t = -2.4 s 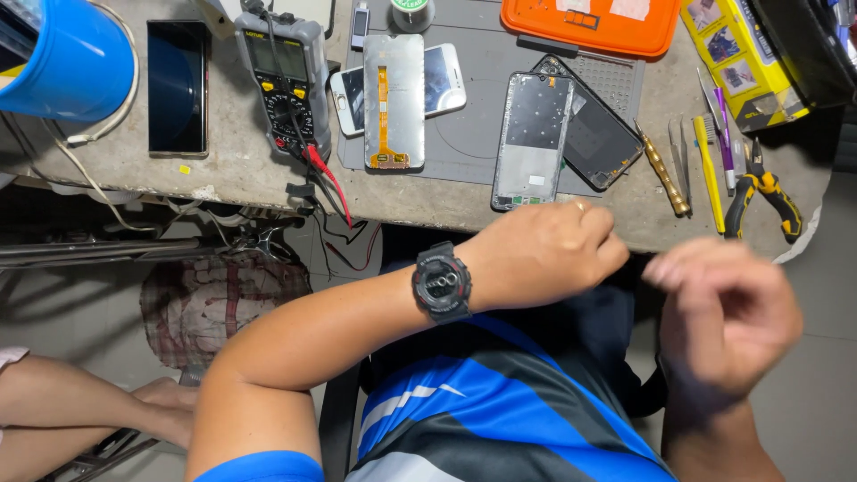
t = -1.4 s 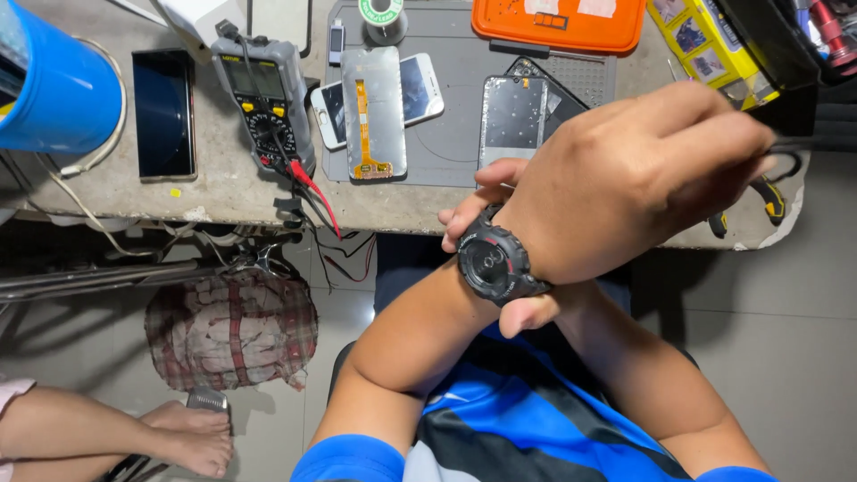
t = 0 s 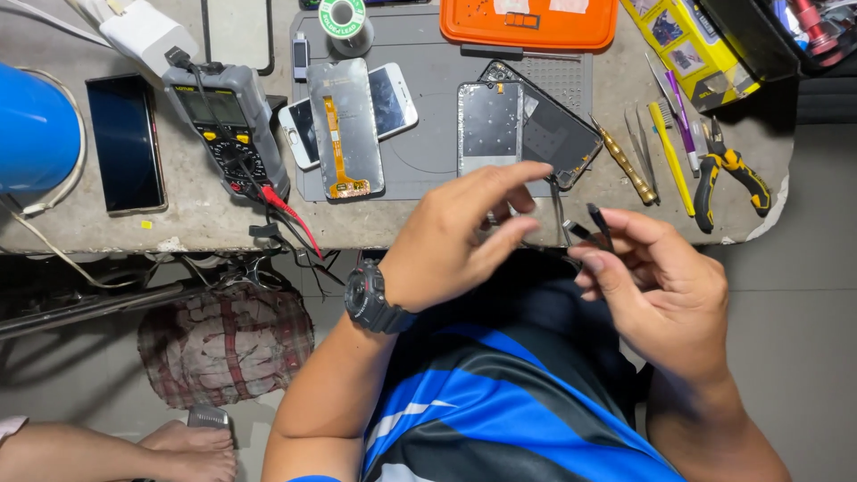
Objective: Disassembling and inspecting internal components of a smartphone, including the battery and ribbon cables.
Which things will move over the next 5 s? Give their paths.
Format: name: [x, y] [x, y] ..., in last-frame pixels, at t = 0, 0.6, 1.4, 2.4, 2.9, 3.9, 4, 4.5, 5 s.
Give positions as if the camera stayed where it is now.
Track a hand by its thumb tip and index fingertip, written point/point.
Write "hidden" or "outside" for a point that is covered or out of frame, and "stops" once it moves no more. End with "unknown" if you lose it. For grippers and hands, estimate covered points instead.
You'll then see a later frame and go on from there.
short black USB cable: [578, 228] [601, 219] [642, 194] [587, 226] [575, 221] [589, 222] [587, 223] [560, 224] [556, 217]
left hand: [536, 223]/[547, 175] [564, 188]/[564, 195] [581, 252]/[608, 243] [565, 203]/[576, 206] [553, 199]/[557, 199] [562, 202]/[554, 205] [559, 200]/[548, 205] [544, 197]/[542, 207] [518, 192]/[521, 194]
right hand: [590, 252]/[602, 216] [612, 237]/[617, 207] [645, 196]/[642, 182] [585, 219]/[581, 200] [595, 200]/[579, 189] [573, 219]/[566, 214] [570, 221]/[566, 214] [560, 222]/[560, 214] [559, 225]/[557, 216]

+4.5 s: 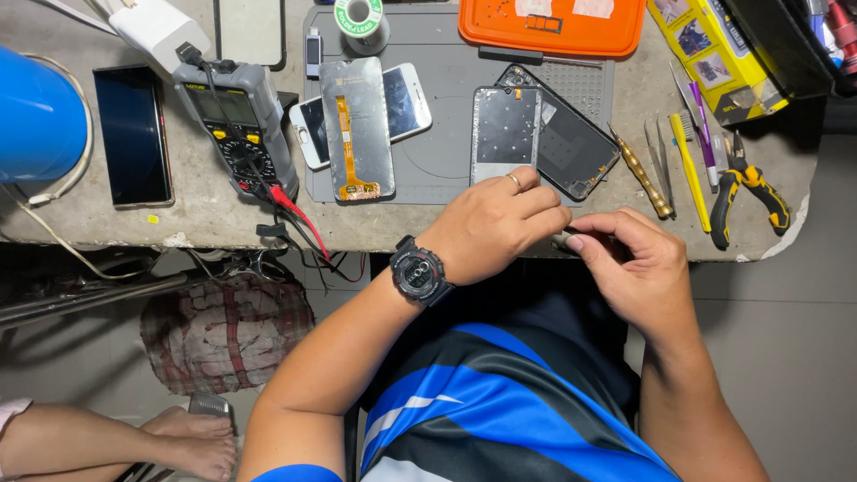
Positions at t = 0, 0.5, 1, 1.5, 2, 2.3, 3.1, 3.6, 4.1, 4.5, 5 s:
opened smartphone chassis with battery: [506, 137] [506, 137] [506, 137] [506, 137] [506, 137] [506, 137] [506, 137] [506, 137] [501, 160] [491, 147] [425, 152]
short black USB cable: [573, 238] [568, 231] [557, 235] [544, 237] [547, 239] [560, 225] [562, 221] [583, 220] [552, 199] [546, 219] [491, 241]
left hand: [558, 212]/[556, 221] [532, 205]/[535, 207] [543, 220]/[541, 223] [536, 210]/[539, 221] [511, 188]/[502, 213] [470, 160]/[458, 155] [557, 228]/[554, 205] [531, 233]/[530, 219] [485, 183]/[458, 138] [486, 164]/[461, 117] [368, 111]/[471, 103]
right hand: [572, 234]/[572, 227] [571, 238]/[569, 228] [573, 236]/[579, 204] [554, 244]/[562, 215] [552, 247]/[554, 235] [565, 230]/[562, 223] [558, 227]/[559, 218] [573, 224]/[562, 212] [535, 209]/[534, 186] [528, 210]/[528, 180] [506, 244]/[487, 224]

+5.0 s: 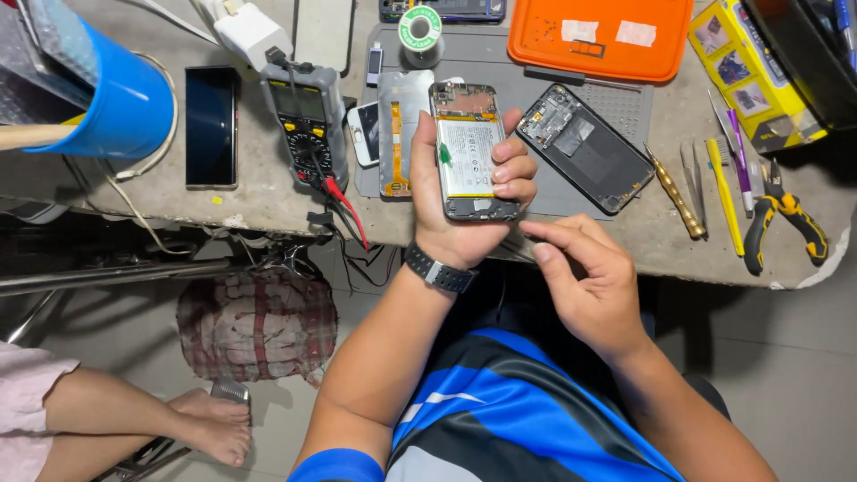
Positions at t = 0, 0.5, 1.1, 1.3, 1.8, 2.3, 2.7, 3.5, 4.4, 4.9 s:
opened smartphone chassis with battery: [471, 153] [477, 157] [436, 162] [438, 163] [445, 166] [444, 166] [441, 162] [518, 205] [540, 186] [525, 188]
short black USB cable: [526, 238] [511, 226] [516, 231] [513, 232] [512, 234] [511, 235] [501, 237] [490, 305] [485, 288] [482, 279]
left hand: [423, 114]/[517, 112] [427, 126]/[511, 114] [382, 149]/[456, 100] [381, 157]/[456, 102] [395, 161]/[465, 114] [397, 163]/[465, 116] [393, 156]/[469, 112] [480, 163]/[563, 193] [566, 215]/[533, 144] [496, 209]/[497, 135]
right hand: [540, 242]/[524, 222] [518, 230]/[520, 217] [523, 237]/[524, 226] [521, 239]/[520, 231] [520, 242]/[519, 236] [518, 243]/[517, 237] [504, 250]/[506, 236] [543, 215]/[539, 174] [589, 206]/[557, 164] [561, 195]/[549, 165]

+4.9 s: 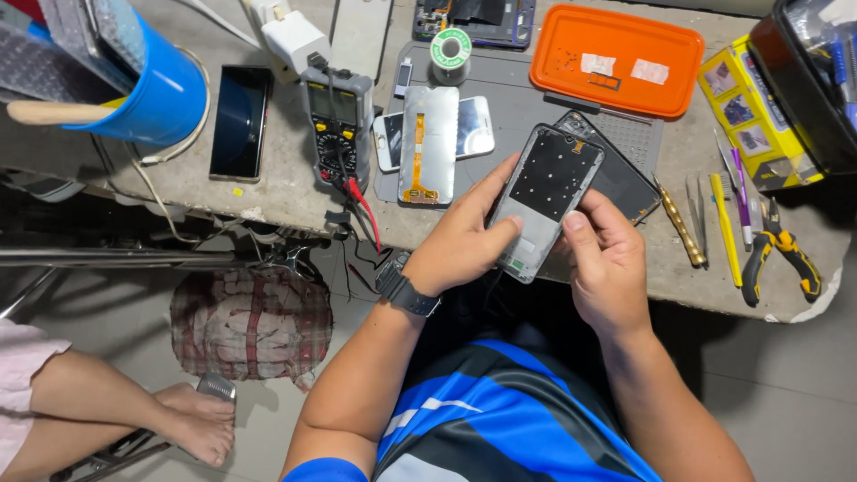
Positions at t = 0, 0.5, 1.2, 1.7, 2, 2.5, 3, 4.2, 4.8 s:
opened smartphone chassis with battery: [542, 202] [528, 198] [466, 194] [449, 190] [468, 181] [555, 158] [610, 150] [574, 177] [571, 176]
short black USB cable: [491, 288] [483, 290] [455, 291] [445, 288] [463, 284] [579, 261] [618, 282] hidden hidden
left hand: [510, 222]/[516, 153] [484, 208]/[511, 165] [461, 201]/[465, 175] [429, 197]/[441, 165] [442, 195]/[453, 155] [541, 184]/[534, 142] [599, 193]/[594, 148] [522, 219]/[510, 179] [521, 219]/[510, 180]
right hand: [572, 213]/[563, 185] [562, 204]/[554, 178] [584, 208]/[578, 193] [580, 211]/[608, 156] [570, 215]/[599, 160] [628, 197]/[617, 163] [596, 224]/[623, 168] [572, 234]/[601, 173] [568, 235]/[594, 175]

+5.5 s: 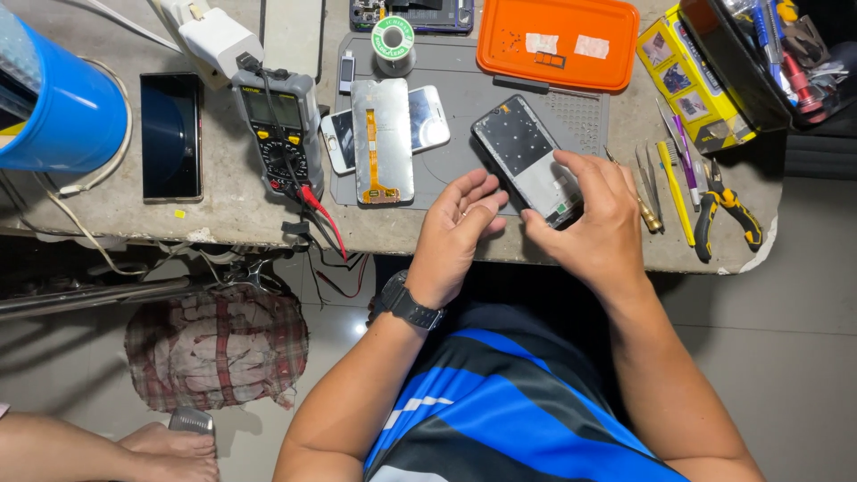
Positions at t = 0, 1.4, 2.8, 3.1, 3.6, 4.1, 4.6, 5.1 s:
opened smartphone chassis with battery: [529, 161] [504, 178] [498, 154] stops
small black SIM tray: [549, 60] [568, 93] [544, 185] [540, 186] [537, 185] [534, 190] [527, 192] [518, 192]
left hand: [494, 205]/[484, 174] [492, 199]/[491, 185] [537, 184]/[538, 176] [533, 186]/[534, 180] [530, 186]/[534, 187] [527, 189]/[532, 189] [519, 189]/[524, 188] [512, 191]/[515, 191]
right hand: [525, 215]/[556, 153] [577, 92]/[565, 94] [551, 181]/[546, 173] [548, 182]/[542, 175] [542, 181]/[538, 176] [541, 184]/[536, 181] [535, 186]/[532, 180] [527, 190]/[524, 183]

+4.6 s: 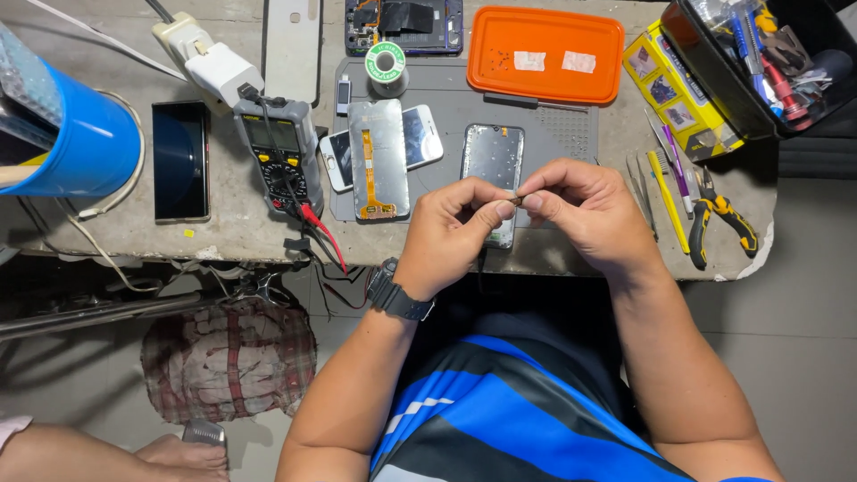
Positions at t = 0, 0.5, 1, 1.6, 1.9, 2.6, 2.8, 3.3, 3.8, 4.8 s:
small black SIM tray: [517, 201] [509, 201] [504, 195] [492, 196] [492, 200] [491, 211] [485, 214] [472, 220] [445, 223] [442, 238]
left hand: [509, 198]/[513, 197] [502, 201]/[506, 201] [488, 198]/[497, 193] [484, 215]/[482, 194] [480, 211]/[484, 198] [481, 216]/[480, 201] [473, 218]/[471, 201] [461, 220]/[461, 208] [435, 227]/[438, 222] [432, 236]/[435, 240]
right hand: [526, 195]/[523, 189] [518, 199]/[516, 192] [515, 190]/[509, 185] [507, 195]/[498, 178] [505, 198]/[497, 188] [501, 219]/[494, 200] [494, 223]/[490, 200] [481, 227]/[475, 210] [460, 219]/[452, 223] [449, 228]/[446, 233]

